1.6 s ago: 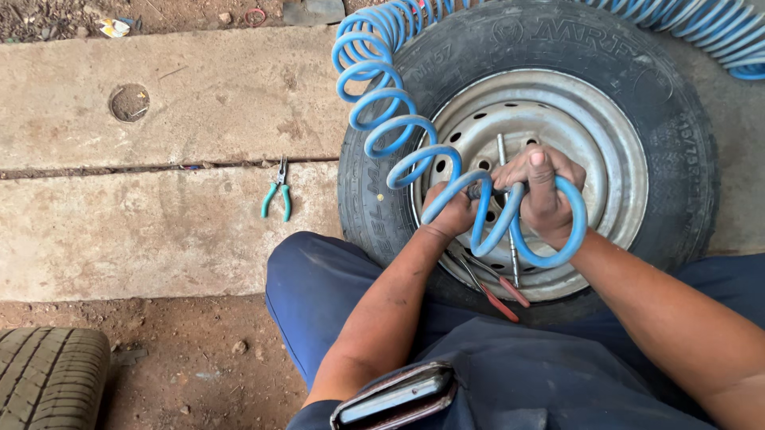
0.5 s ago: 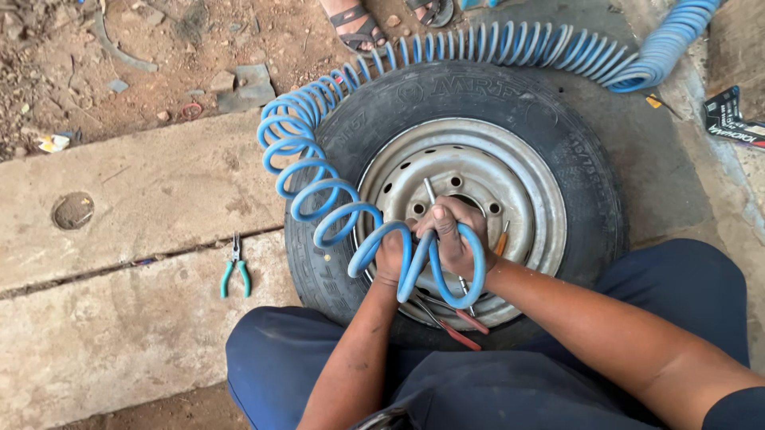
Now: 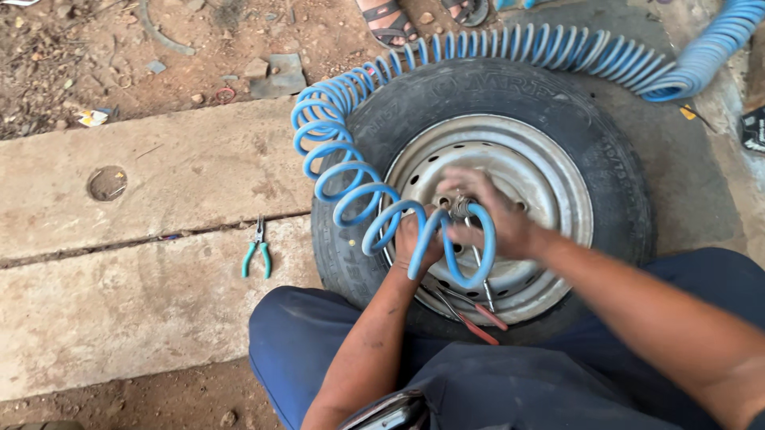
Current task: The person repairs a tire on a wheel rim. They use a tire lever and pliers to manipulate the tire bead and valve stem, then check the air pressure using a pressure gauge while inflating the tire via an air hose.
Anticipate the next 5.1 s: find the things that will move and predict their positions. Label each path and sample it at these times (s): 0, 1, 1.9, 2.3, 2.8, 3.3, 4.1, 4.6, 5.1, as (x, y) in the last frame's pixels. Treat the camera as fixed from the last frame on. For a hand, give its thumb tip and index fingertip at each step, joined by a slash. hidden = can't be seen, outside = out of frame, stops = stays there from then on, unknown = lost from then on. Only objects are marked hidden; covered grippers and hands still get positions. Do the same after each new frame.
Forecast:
blue coiled air hose: (344, 182) (341, 178) (341, 177) (338, 175) (340, 172) (341, 172) (359, 190) stops
red tire pressure gauge: hidden hidden (488, 141) (504, 141) (503, 138) (505, 137) (503, 134) (501, 195) (530, 166)
right hand: (456, 223)/(450, 177) (593, 52)/(622, 32) (453, 180)/(458, 197) (461, 180)/(469, 197) (461, 177)/(466, 192) (463, 178)/(469, 191) (461, 177)/(468, 188) (467, 210)/(468, 213) (468, 188)/(477, 204)

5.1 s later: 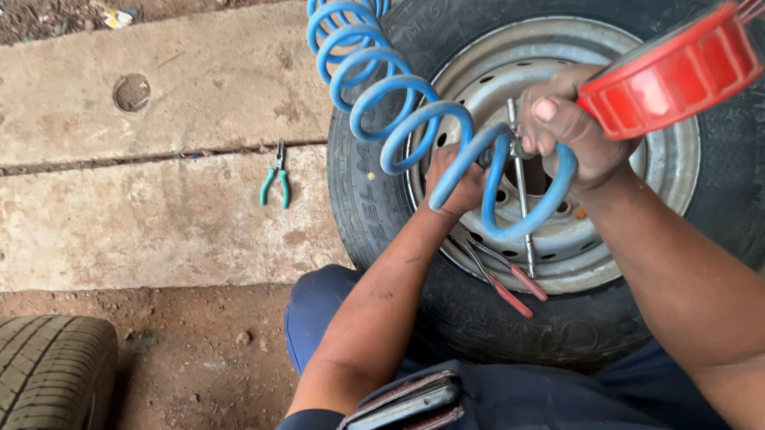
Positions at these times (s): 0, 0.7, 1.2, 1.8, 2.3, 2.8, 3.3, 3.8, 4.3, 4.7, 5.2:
blue coiled air hose: (388, 105) (386, 99) (384, 95) (377, 93) (376, 95) (376, 92) stops
red tire pressure gauge: (669, 76) (651, 62) (643, 62) (637, 51) (631, 46) (634, 43) (637, 40) (630, 44) stops
left hand: (504, 159)/(495, 145) (506, 157)/(497, 138) (503, 156)/(498, 141) (500, 150)/(496, 141) (504, 148)/(497, 141) stops
right hand: (547, 108)/(556, 137) (538, 95)/(541, 126) (536, 93)/(538, 120) (529, 89)/(532, 115) (523, 88)/(530, 116) (526, 84)/(533, 114) (530, 80)/(536, 110) (532, 81)/(534, 113) (532, 86)/(536, 115) (532, 86)/(531, 113) (530, 85)/(530, 112)

